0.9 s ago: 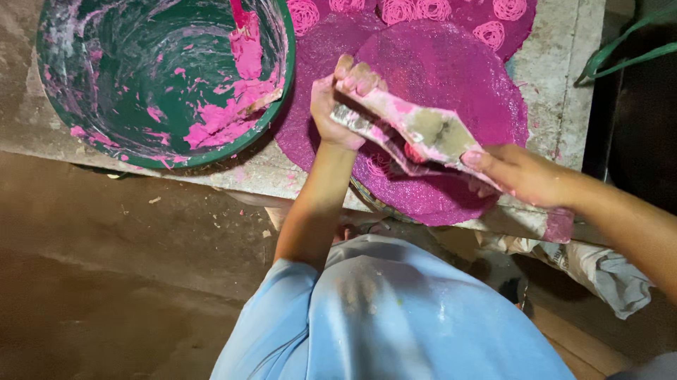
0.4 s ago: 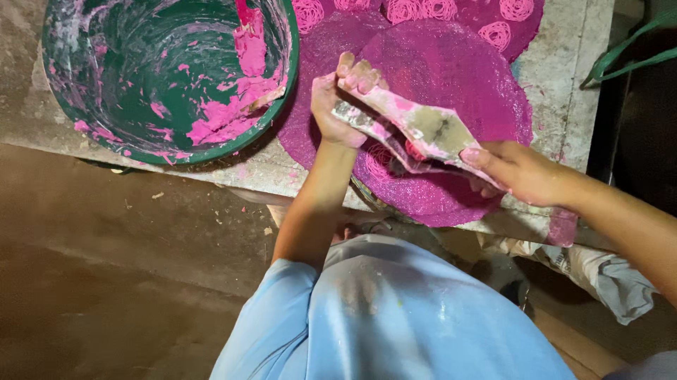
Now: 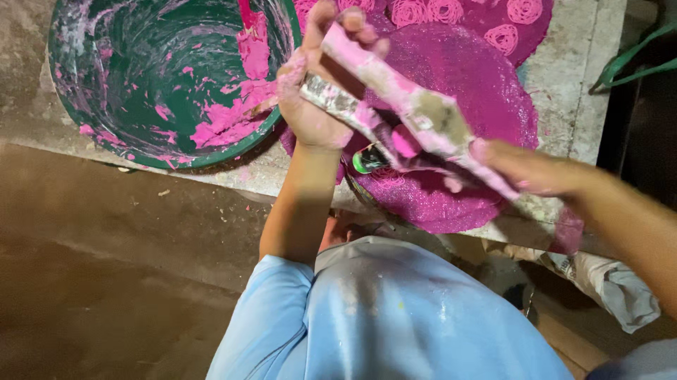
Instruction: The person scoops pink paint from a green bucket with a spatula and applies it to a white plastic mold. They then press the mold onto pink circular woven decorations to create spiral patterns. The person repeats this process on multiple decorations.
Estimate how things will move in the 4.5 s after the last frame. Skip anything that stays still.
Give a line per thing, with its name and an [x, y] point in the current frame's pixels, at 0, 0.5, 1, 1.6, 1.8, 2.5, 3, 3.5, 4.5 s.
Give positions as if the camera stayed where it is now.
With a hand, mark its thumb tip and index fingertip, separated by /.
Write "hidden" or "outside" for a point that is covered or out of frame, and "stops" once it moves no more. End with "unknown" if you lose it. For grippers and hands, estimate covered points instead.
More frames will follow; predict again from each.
paint-stained press mold top with plunger: [421, 110] [401, 87] [399, 80] [408, 44] [409, 33] [411, 39] [414, 14] [441, 27] outside
paint-stained press mold base with green nozzle: [386, 146] [382, 118] [383, 111] [385, 75] [393, 61] [393, 68] [389, 43] [423, 53] outside
left hand: [297, 58]/[328, 27] [308, 31]/[325, 38] [308, 31]/[321, 38] outside outside outside outside outside outside
right hand: [476, 149]/[455, 175] [446, 113]/[448, 140] [448, 103]/[447, 130] [458, 72]/[448, 97] [453, 65]/[453, 66] [454, 64]/[448, 79] [457, 48]/[439, 68] [482, 50]/[474, 62] outside/[445, 6]

